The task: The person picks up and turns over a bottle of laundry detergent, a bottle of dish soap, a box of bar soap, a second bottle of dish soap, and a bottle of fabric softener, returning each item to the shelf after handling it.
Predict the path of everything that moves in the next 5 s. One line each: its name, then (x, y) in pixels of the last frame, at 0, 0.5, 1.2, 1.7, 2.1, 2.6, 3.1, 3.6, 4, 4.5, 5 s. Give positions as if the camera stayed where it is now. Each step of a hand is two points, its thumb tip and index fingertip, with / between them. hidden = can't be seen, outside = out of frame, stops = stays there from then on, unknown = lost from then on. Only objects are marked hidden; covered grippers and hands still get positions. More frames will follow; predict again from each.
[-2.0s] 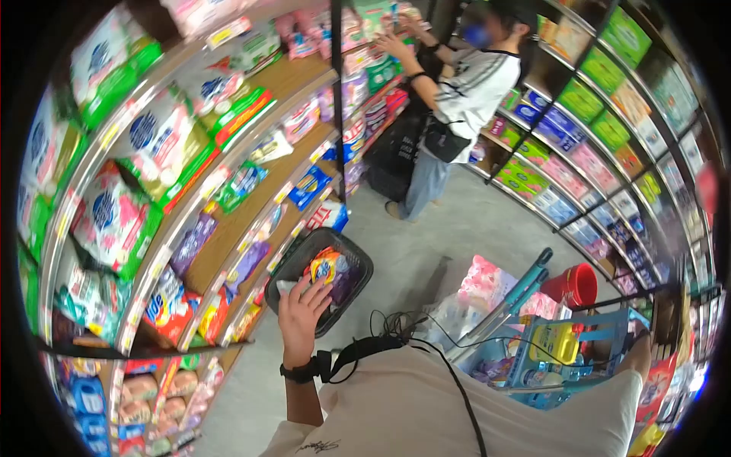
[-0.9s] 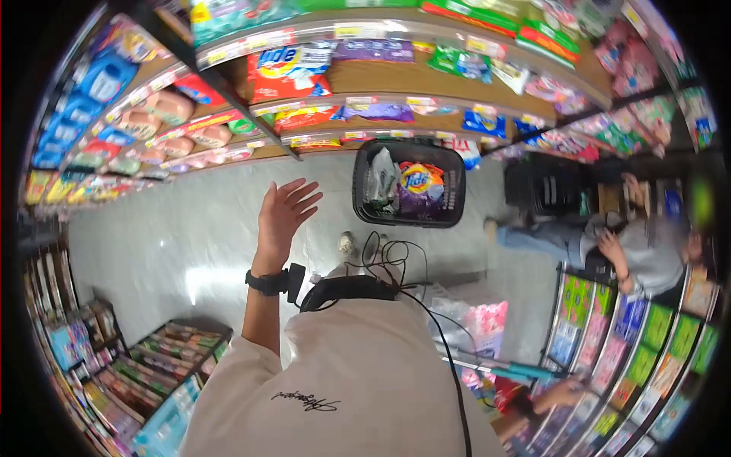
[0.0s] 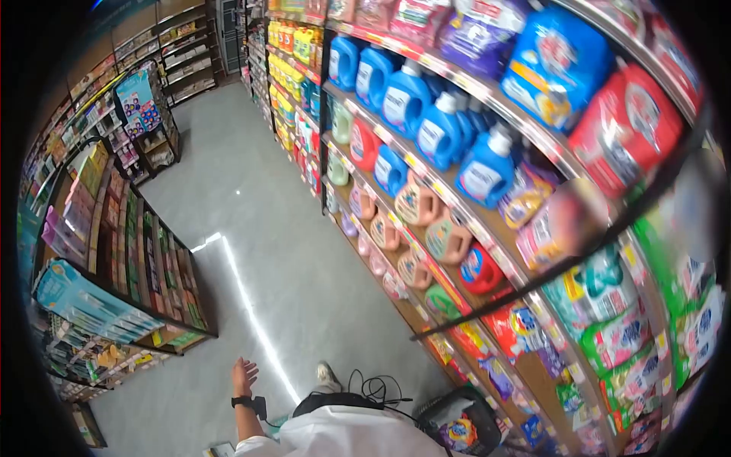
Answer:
small blue detergent bottle with white cap: (487, 171) (487, 171) (490, 167) (444, 177) (397, 158) (416, 233) (420, 260) (396, 222) (390, 197) (382, 177) (412, 198)
left hand: (239, 357)/(249, 361) (261, 244)/(265, 250) (303, 173)/(302, 181) (330, 143)/(332, 152) (356, 134)/(391, 145) (384, 247)/(404, 245) (421, 231)/(424, 264) (392, 204)/(393, 227) (385, 185)/(389, 201) (380, 162)/(383, 181) (402, 182)/(402, 204)
right hand: (424, 410)/(424, 413) (426, 308)/(428, 309) (469, 152)/(498, 166) (416, 170)/(439, 168) (364, 146)/(405, 157) (405, 240)/(441, 239) (454, 275)/(435, 283) (423, 227)/(414, 240) (408, 198)/(402, 214) (405, 178)/(399, 191) (434, 199)/(431, 205)

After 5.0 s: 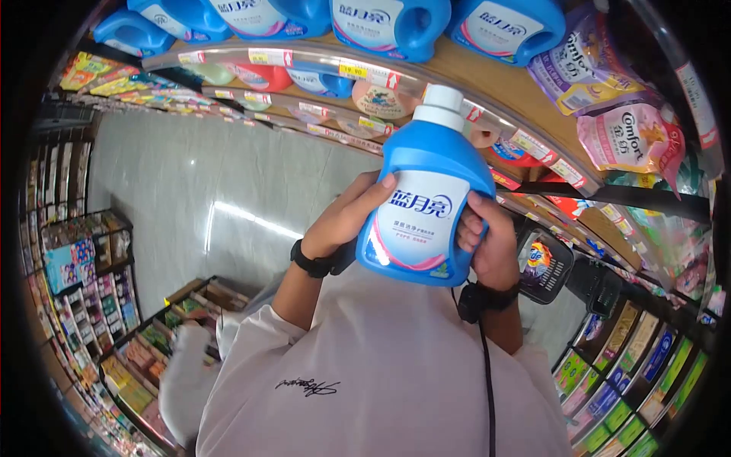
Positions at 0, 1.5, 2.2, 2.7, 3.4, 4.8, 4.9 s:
small blue detergent bottle with white cap: (425, 197) (446, 214) (547, 96) (512, 44) stops
small blue detergent bottle with white cap: (388, 25) (388, 25) (388, 25) outside (384, 9) (400, 123) (400, 121)
left hand: (389, 175)/(402, 186) (441, 237)/(434, 197) (418, 117)/(385, 63) (414, 18)/outside (415, 37)/outside (356, 116)/(365, 136) (357, 102)/(364, 137)
right hand: (471, 191)/(472, 206) (483, 222)/(481, 221) (537, 138)/(574, 112) (521, 62)/(544, 53) (471, 85)/(534, 73) (421, 136)/(415, 114) (425, 133)/(417, 114)

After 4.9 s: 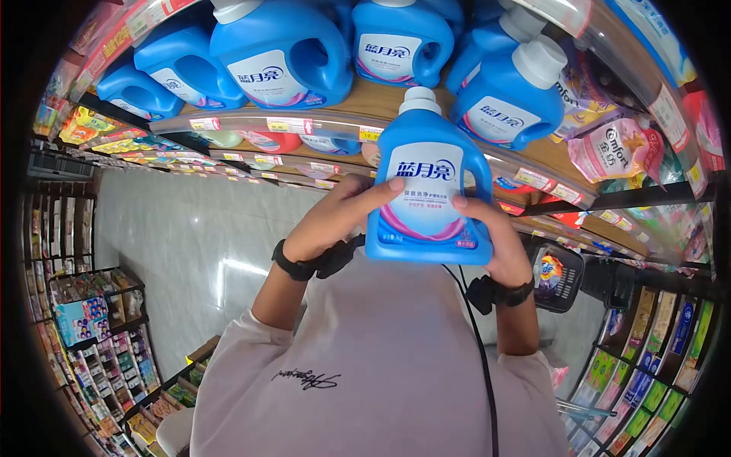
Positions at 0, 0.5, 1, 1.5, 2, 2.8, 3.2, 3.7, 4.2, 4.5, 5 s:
small blue detergent bottle with white cap: (428, 185) (420, 184) (420, 236) (388, 134) (407, 70) (413, 73) stops
medium blue detergent bottle with white cap: (281, 55) (281, 55) (281, 55) (281, 55) (281, 55) (288, 50) (294, 40) (304, 117) (281, 140) (298, 169) (325, 208)
left hand: (401, 180)/(401, 203) (390, 188)/(392, 198) (376, 219)/(395, 177) (364, 133)/(357, 82) (365, 93)/(352, 59) (246, 78)/(214, 65) (248, 86)/(208, 60) (227, 142)/(187, 110) (219, 173)/(235, 130) (247, 159)/(267, 150) (272, 188)/(298, 189)
right hand: (458, 200)/(444, 179) (450, 197)/(435, 177) (440, 221)/(423, 177) (416, 128)/(412, 85) (397, 103)/(452, 55) (254, 103)/(294, 47) (232, 90)/(268, 43) (306, 79)/(321, 66) (235, 191)/(265, 134) (257, 196)/(288, 152) (353, 211)/(355, 185)

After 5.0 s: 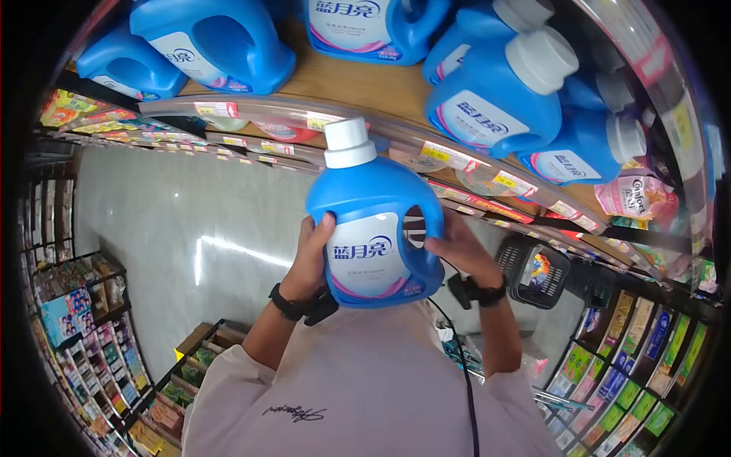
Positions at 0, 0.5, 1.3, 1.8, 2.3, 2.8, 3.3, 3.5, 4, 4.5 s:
medium blue detergent bottle with white cap: (372, 226) (379, 263) (227, 241) (225, 244) (292, 216) (321, 40) (335, 25) (325, 27) (279, 16) (279, 16)
large blue detergent bottle with white cap: (214, 43) (214, 43) (214, 43) (214, 43) (214, 43) (214, 43) (214, 43) (214, 43) (214, 43) (201, 33)
left hand: (328, 212)/(346, 206) (334, 258)/(354, 251) (187, 212)/(229, 212) (194, 242)/(220, 212) (267, 236)/(241, 135) (294, 108)/(248, 24) (299, 42)/outside (289, 48)/(257, 12) (173, 83)/(160, 72) (154, 115)/(154, 108)
right hand: (421, 243)/(414, 208) (412, 240)/(391, 236) (258, 231)/(259, 226) (260, 238)/(269, 213) (374, 195)/(379, 153) (409, 52)/(420, 29) (415, 42)/outside (413, 45)/outside (385, 64)/(423, 30) (162, 51)/(212, 6)

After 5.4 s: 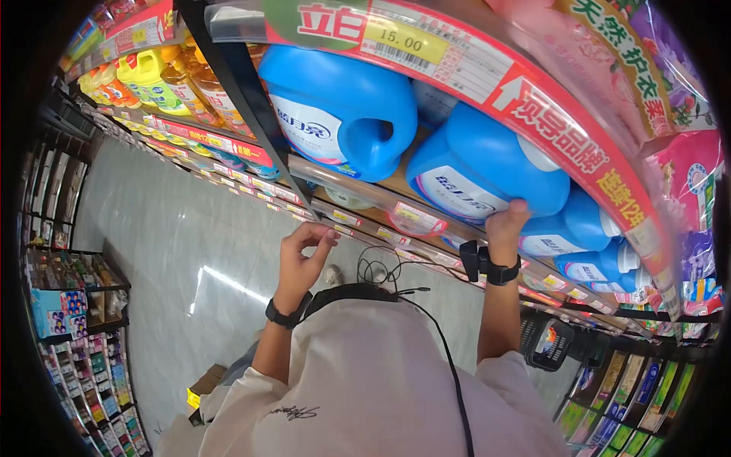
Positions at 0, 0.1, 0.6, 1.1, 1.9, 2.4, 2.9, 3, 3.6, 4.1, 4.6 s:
large blue detergent bottle with white cap: (485, 169) (483, 165) (481, 159) (485, 189) (435, 287) (431, 376) (436, 405) (441, 405) (437, 401) (428, 384) (422, 382)
left hand: (332, 234)/(332, 233) (336, 235)/(336, 235) (335, 236)/(335, 236) (338, 222)/(338, 224) (352, 340)/(389, 288) (383, 405)/(407, 347) (387, 430)/(404, 386) (382, 428)/(404, 390) (374, 417)/(410, 392) (390, 390)/(410, 368) (386, 384)/(408, 365)
right hand: (516, 198)/(527, 165) (522, 179)/(527, 150) (546, 139)/(530, 121) (573, 146)/(544, 131) (490, 286)/(471, 265) (485, 371)/(462, 350) (468, 433)/(455, 407) (471, 441)/(460, 415) (511, 415)/(458, 389) (487, 379)/(457, 365) (479, 375)/(453, 364)

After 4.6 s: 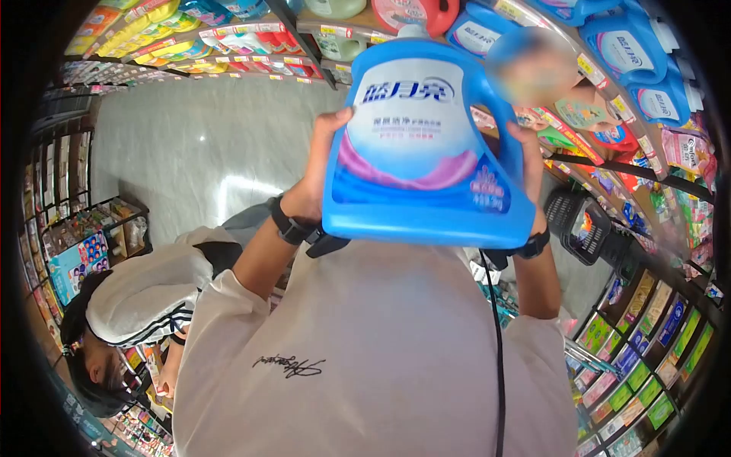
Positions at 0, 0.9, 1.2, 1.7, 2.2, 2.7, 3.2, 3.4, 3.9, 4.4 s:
large blue detergent bottle with white cap: (423, 146) outside outside outside hidden hidden hidden hidden hidden hidden
left hand: (345, 105)/(394, 112) outside unknown
right hand: (511, 123)/(468, 119) outside outside outside unknown

